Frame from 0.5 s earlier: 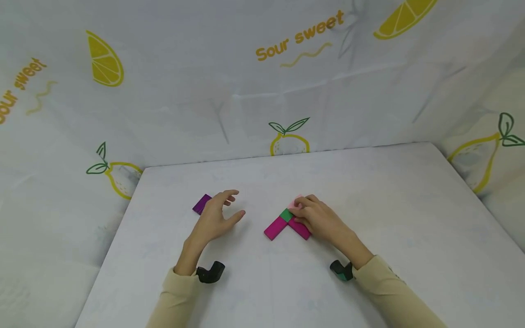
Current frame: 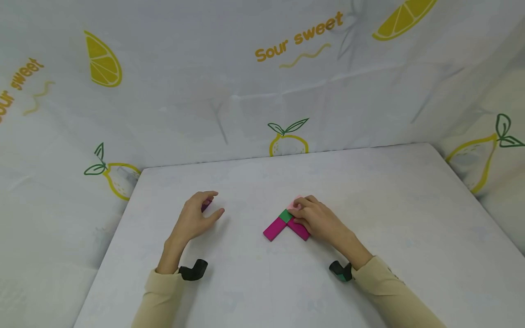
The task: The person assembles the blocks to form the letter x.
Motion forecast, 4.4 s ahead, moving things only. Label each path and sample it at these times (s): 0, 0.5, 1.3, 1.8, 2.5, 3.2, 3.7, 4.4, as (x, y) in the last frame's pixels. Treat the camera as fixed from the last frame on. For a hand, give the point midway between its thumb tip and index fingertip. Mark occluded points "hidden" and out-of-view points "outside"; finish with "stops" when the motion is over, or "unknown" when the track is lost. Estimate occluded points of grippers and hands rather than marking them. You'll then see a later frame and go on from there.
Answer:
purple rectangular block: (204, 204) (202, 205) (202, 203) (205, 203) (217, 200) (245, 199) (261, 202) (274, 207)
left hand: (225, 204) (211, 201) (209, 204) (212, 202) (225, 201) (252, 201) (268, 203) (281, 207)

